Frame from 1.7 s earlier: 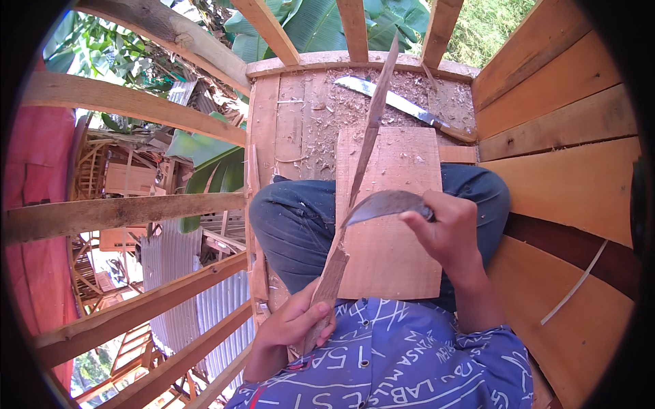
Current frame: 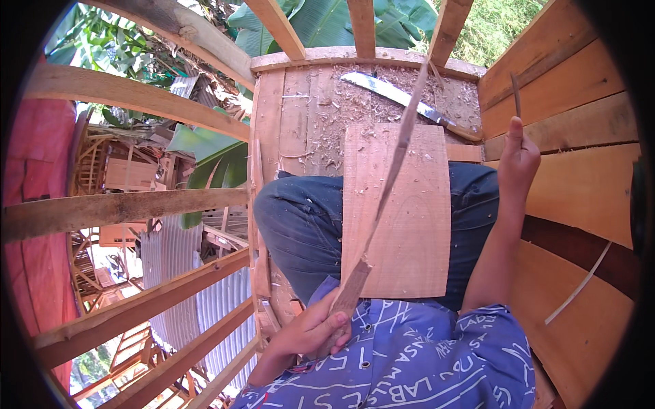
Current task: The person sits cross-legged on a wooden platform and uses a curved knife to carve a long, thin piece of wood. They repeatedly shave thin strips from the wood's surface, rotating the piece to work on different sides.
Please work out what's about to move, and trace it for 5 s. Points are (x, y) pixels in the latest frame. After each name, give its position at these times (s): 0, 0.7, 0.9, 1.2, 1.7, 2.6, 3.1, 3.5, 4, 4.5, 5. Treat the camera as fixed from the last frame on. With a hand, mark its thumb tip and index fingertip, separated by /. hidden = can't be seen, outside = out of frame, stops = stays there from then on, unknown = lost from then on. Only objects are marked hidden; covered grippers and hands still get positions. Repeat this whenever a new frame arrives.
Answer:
long thin wooden stick: (384, 202) (384, 189) (406, 211) (374, 185) (382, 189) (364, 211) (367, 196) (376, 204) (369, 200) (367, 195) (364, 192)
curved knife: (517, 105) (414, 184) (493, 118) (403, 204) (430, 172) (418, 139) (382, 198) (410, 162) (380, 197) (394, 174) (370, 197)
left hand: (347, 313)/(358, 297) (343, 297)/(331, 290) (347, 306)/(334, 297) (337, 289)/(328, 281) (336, 291)/(325, 282) (337, 290)/(326, 284) (330, 272)/(325, 270) (336, 273)/(333, 271) (335, 270)/(333, 268) stops
right hand: (514, 117)/(508, 147) (412, 197)/(446, 202) (488, 137)/(495, 161) (403, 220)/(435, 219) (430, 191)/(454, 206) (423, 154)/(451, 171) (384, 210)/(413, 215) (414, 173)/(438, 183) (383, 206)/(415, 209) (397, 182)/(430, 185) (377, 206)/(408, 207)

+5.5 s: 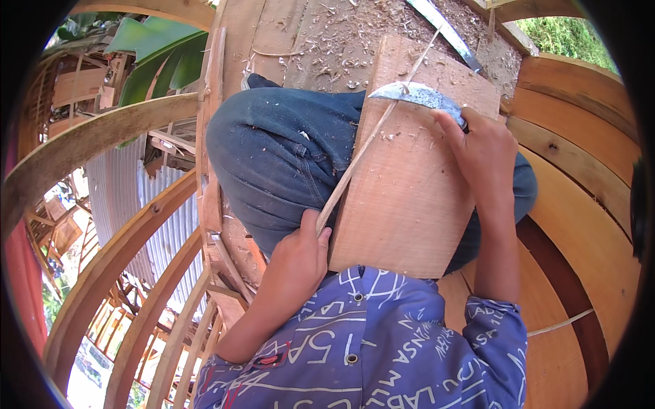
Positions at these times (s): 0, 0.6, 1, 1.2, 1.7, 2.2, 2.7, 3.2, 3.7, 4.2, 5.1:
long thin wooden stick: (376, 131) (373, 134) (357, 137) (353, 136) (397, 162) (385, 97) (384, 98) (472, 122) (483, 182) (513, 218) (488, 275)
curved knife: (430, 98) (422, 129) (467, 84) (530, 93) (520, 85) (433, 190) (542, 119) (513, 146) (580, 144) (580, 156) (496, 59)
left hand: (327, 232)/(317, 225) (324, 234)/(315, 227) (321, 239)/(313, 231) (318, 238)/(312, 227) (333, 269)/(324, 260) (322, 258)/(314, 244) (330, 276)/(329, 253) (393, 242)/(367, 222) (398, 295)/(371, 276) (431, 310)/(404, 293) (385, 350)/(346, 349)
right hand: (435, 113)/(466, 129) (432, 149)/(455, 165) (473, 106)/(486, 127) (532, 113)/(531, 133) (523, 108)/(519, 137) (437, 221)/(455, 209) (547, 144)/(532, 159) (510, 149)/(508, 158) (569, 146)/(559, 152) (572, 153)/(560, 163) (491, 66)/(487, 70)

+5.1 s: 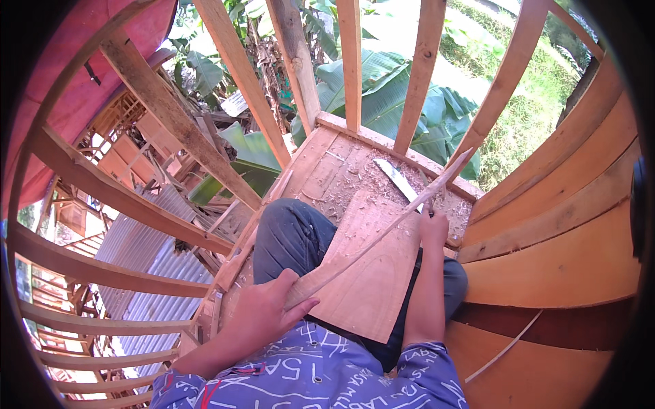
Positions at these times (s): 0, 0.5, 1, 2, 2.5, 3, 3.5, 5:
long thin wooden stick: (370, 243) (372, 262) (378, 223) (368, 226) (362, 224) (356, 220) stops
curved knife: (431, 202) (455, 215) (450, 211) (440, 200) (397, 206) (417, 191) (374, 205) (380, 208)
left hand: (315, 304)/(293, 288) (317, 313)/(295, 294) (327, 274)/(308, 267) (328, 261)/(312, 261) (330, 256)/(313, 257) (327, 256)/(310, 257) stops
right hand: (425, 206)/(428, 212) (441, 216)/(442, 224) (445, 217)/(438, 234) (436, 206)/(449, 227) (396, 210)/(416, 224) (417, 196)/(430, 215) (378, 211)/(397, 223) (403, 225)/(396, 221)

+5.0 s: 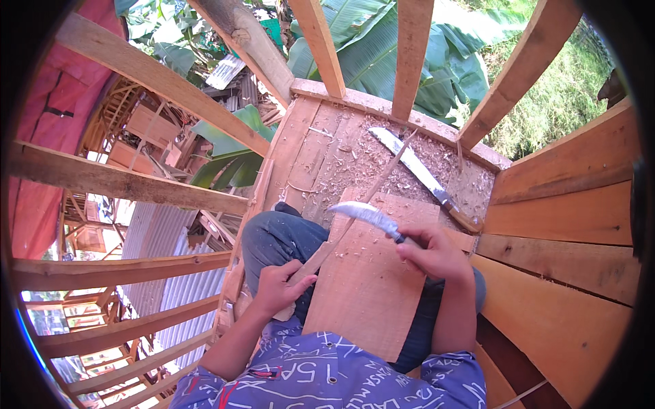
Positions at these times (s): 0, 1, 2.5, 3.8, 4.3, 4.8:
curved knife: (376, 218) (379, 209) (371, 223) (380, 204) (379, 215) (381, 198)
right hand: (405, 241)/(398, 232) (396, 237)/(392, 227) (396, 243)/(392, 234) (407, 228)/(404, 220) (402, 238)/(397, 229) (404, 233)/(400, 221)

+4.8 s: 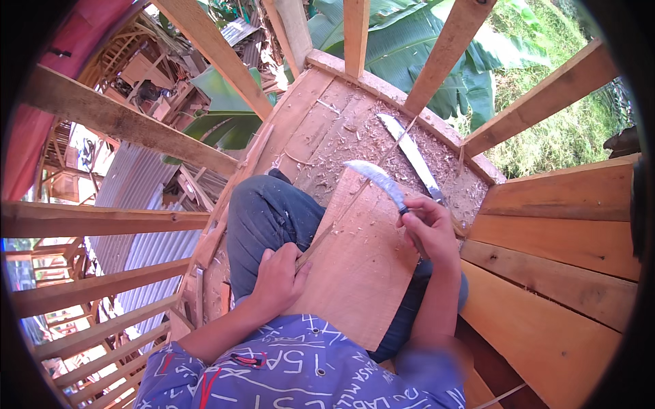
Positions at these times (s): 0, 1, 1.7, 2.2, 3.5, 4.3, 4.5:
long thin wooden stick: (344, 212) (348, 213) (349, 211) (345, 211) (345, 204) (337, 189) (361, 196)
curved knife: (386, 183) (382, 191) (384, 191) (380, 190) (424, 172) (396, 192) (377, 202)
left hand: (309, 265)/(299, 260) (310, 267)/(302, 260) (310, 268)/(301, 262) (308, 267)/(302, 260) (305, 266)/(298, 261) (312, 255)/(316, 252) (320, 265)/(323, 257)
right hand: (404, 222)/(400, 210) (384, 208)/(402, 216) (387, 203)/(407, 215) (377, 209)/(398, 218) (423, 189)/(433, 205) (398, 205)/(413, 214) (378, 213)/(400, 220)

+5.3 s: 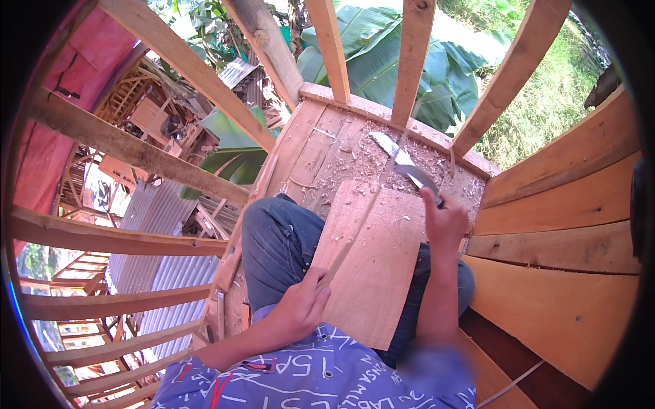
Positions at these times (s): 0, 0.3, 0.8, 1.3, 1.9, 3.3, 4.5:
long thin wooden stick: (363, 220) (341, 203) (370, 219) (323, 174) (313, 155) (402, 189) (421, 216)
curved knife: (423, 179) (419, 186) (456, 172) (401, 193) (405, 196) (432, 191) (435, 203)
left hand: (330, 294)/(330, 278) (316, 278)/(320, 270) (328, 297)/(331, 286) (315, 222)/(335, 224) (346, 194)/(348, 172) (362, 283)/(353, 262) (371, 304)/(359, 279)
right hand: (425, 189)/(439, 202) (420, 196)/(432, 208) (454, 183)/(454, 197) (394, 206)/(405, 219) (374, 243)/(398, 235) (426, 200)/(429, 208) (430, 206)/(435, 213)

